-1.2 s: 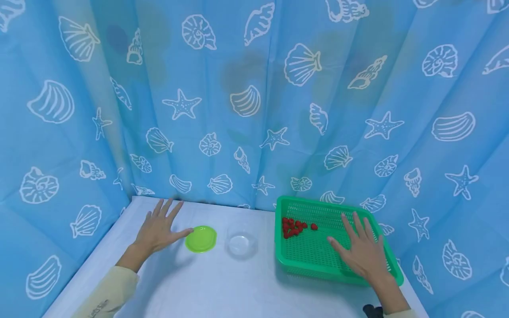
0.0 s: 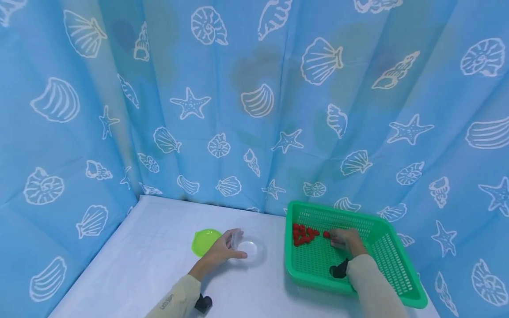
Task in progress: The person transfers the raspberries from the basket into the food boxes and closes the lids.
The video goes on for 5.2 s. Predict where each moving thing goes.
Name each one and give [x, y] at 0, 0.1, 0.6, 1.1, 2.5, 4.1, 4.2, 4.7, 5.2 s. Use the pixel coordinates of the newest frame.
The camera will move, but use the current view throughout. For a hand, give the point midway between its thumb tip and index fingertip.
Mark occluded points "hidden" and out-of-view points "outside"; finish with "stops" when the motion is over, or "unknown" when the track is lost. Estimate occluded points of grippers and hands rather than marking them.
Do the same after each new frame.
red raspberry: [326, 235] [326, 236] [326, 236] [321, 221] [244, 238] [243, 244] stops
right hand: [334, 229] [334, 229] [333, 230] [325, 216] [248, 233] [314, 209] [318, 216] [319, 228] [320, 230]

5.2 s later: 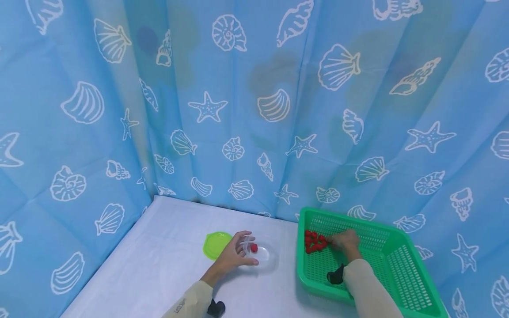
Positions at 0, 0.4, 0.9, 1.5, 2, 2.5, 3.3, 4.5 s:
red raspberry: [329, 240] [320, 227] [306, 209] [261, 229] [259, 243] [260, 245] stops
right hand: [333, 238] [331, 231] [309, 205] [266, 224] [261, 237] [262, 244] [296, 203] [327, 235]

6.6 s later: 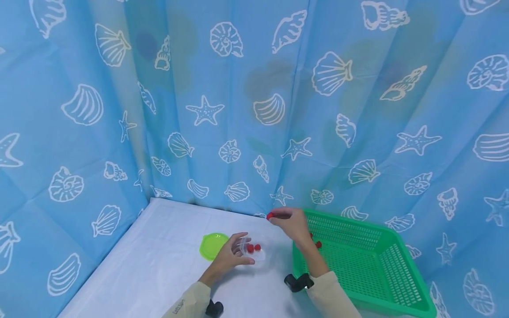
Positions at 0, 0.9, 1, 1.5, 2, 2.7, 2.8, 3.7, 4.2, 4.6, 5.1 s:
red raspberry: [270, 216] [251, 243] [251, 244] [248, 250] [248, 251] [252, 257] stops
right hand: [274, 213] [253, 241] [253, 242] [250, 248] [251, 249] [285, 210] [294, 207] [314, 230] [313, 232] [312, 231] [315, 222]

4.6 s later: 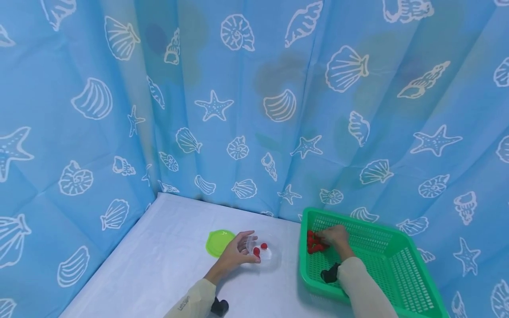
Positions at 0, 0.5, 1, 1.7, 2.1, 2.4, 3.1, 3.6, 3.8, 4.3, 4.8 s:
red raspberry: [317, 235] [322, 226] [311, 213] [273, 219] [264, 235] [261, 240] [260, 242] stops
right hand: [320, 232] [323, 223] [314, 209] [276, 216] [267, 231] [264, 237] [262, 239] [263, 229] [273, 213] [311, 208] [317, 227]

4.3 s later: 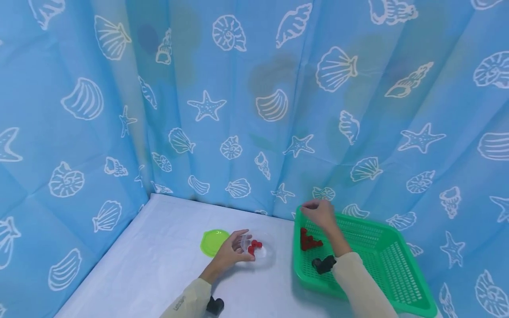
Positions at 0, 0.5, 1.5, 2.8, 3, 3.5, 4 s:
red raspberry: hidden hidden [307, 232] [292, 209] [282, 212] [263, 231] [259, 245]
right hand: [304, 205] [310, 224] [308, 229] [294, 207] [284, 210] [264, 227] [259, 241]

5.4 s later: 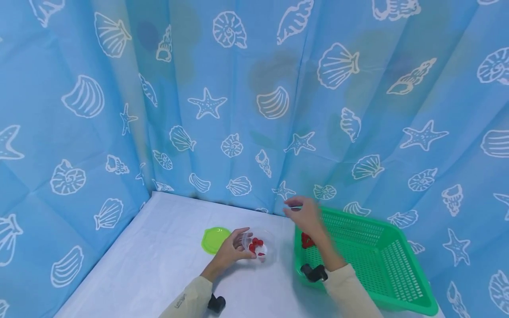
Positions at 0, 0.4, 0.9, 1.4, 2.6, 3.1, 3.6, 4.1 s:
red raspberry: [321, 241] [321, 241] [321, 241] [321, 241] [311, 211] [280, 216] [263, 237] [260, 244]
right hand: [286, 205] [319, 215] [326, 234] [323, 234] [311, 209] [279, 215] [263, 233] [258, 240]

